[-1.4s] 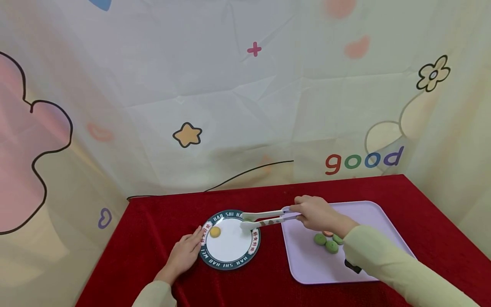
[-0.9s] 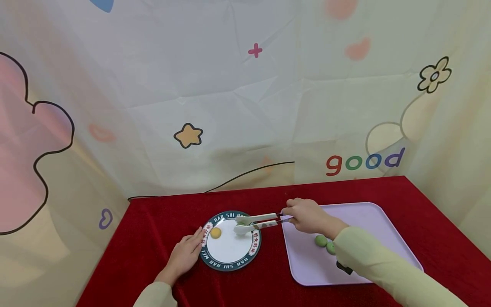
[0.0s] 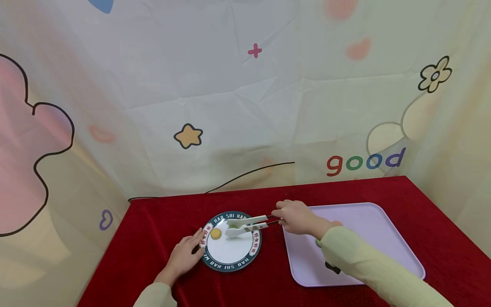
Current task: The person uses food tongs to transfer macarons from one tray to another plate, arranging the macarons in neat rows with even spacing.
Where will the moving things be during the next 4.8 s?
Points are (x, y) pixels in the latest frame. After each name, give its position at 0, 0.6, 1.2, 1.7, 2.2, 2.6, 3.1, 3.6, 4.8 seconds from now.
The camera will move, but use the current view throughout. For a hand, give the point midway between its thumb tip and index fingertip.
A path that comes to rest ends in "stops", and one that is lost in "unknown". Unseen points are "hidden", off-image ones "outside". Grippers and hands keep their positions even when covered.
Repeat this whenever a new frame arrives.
white and lilac food tongs: (261, 223) (257, 223) (255, 223) (255, 222) (259, 221) (263, 219) (269, 220) (275, 223) (291, 225)
right hand: (277, 215) (273, 215) (272, 214) (271, 214) (275, 213) (278, 212) (285, 212) (290, 214) (307, 218)

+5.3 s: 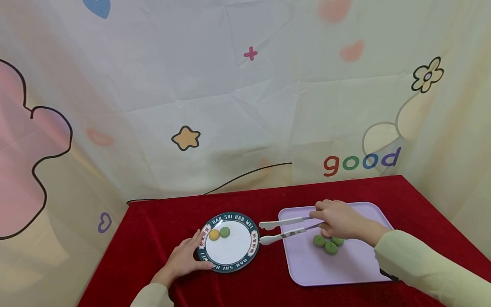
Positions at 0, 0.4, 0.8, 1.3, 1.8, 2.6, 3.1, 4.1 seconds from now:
white and lilac food tongs: (298, 226) (305, 224) (313, 224) (321, 223) (328, 222) (340, 221) (348, 221) (357, 224)
right hand: (315, 218) (319, 217) (326, 218) (334, 218) (341, 217) (352, 217) (358, 217) (367, 223)

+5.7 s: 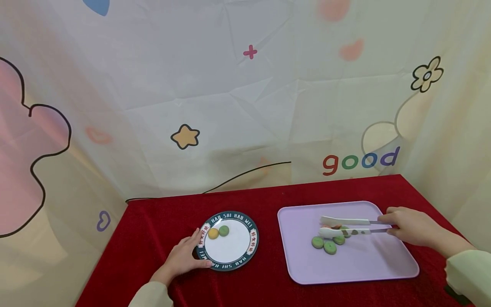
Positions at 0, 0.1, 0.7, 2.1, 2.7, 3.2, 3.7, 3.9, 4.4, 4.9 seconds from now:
white and lilac food tongs: (364, 227) (364, 227) (365, 226) (357, 215) (347, 212) (337, 211) (327, 209) (322, 209) (311, 210) (302, 211)
pink macaron: (329, 228) (329, 228) (328, 225) (319, 214) (309, 212) (300, 211) (291, 211) (287, 211) (277, 213) (269, 214)
right hand: (375, 225) (375, 224) (375, 223) (367, 213) (357, 209) (348, 207) (338, 206) (334, 205) (324, 205) (315, 206)

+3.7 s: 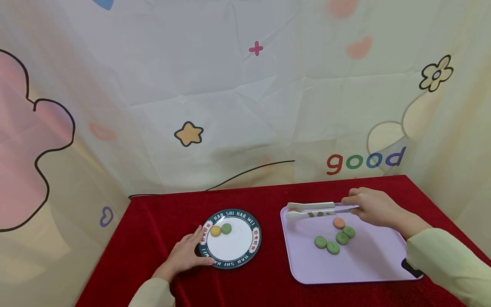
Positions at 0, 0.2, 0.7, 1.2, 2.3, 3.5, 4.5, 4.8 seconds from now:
white and lilac food tongs: (331, 209) (326, 209) (314, 209) (305, 210) (285, 214) (270, 218) (265, 219) (265, 219)
pink macaron: (295, 210) (290, 210) (280, 212) (272, 213) (255, 218) (243, 222) (238, 223) (237, 224)
right hand: (342, 206) (338, 205) (328, 205) (318, 205) (299, 207) (286, 210) (281, 211) (281, 211)

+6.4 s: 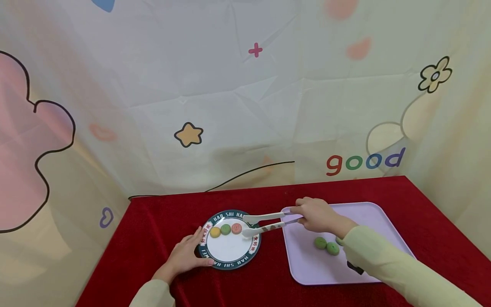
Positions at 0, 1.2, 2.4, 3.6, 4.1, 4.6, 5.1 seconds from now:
white and lilac food tongs: (278, 220) (294, 220) (314, 225) (334, 229) (344, 233) (352, 234) (356, 235)
right hand: (294, 212) (309, 213) (330, 217) (349, 224) (357, 227) (363, 228) (367, 229)

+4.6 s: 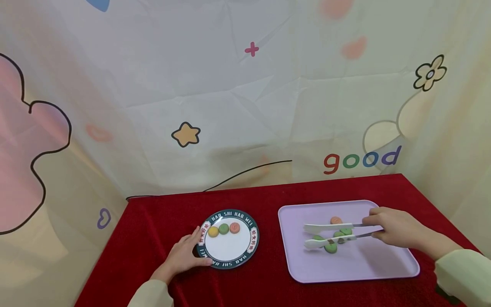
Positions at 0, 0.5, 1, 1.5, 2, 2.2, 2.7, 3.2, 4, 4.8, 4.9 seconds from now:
white and lilac food tongs: (349, 232) (353, 233) (356, 233) (356, 232) (356, 231) (356, 231) (356, 227) (349, 220) (331, 215) (324, 214) (323, 214)
green macaron: (318, 240) (318, 240) (318, 240) (318, 239) (317, 238) (317, 238) (317, 231) (310, 225) (294, 221) (288, 219) (288, 219)
right hand: (360, 226) (364, 227) (367, 227) (366, 227) (367, 226) (367, 226) (367, 221) (361, 214) (343, 209) (337, 208) (336, 208)

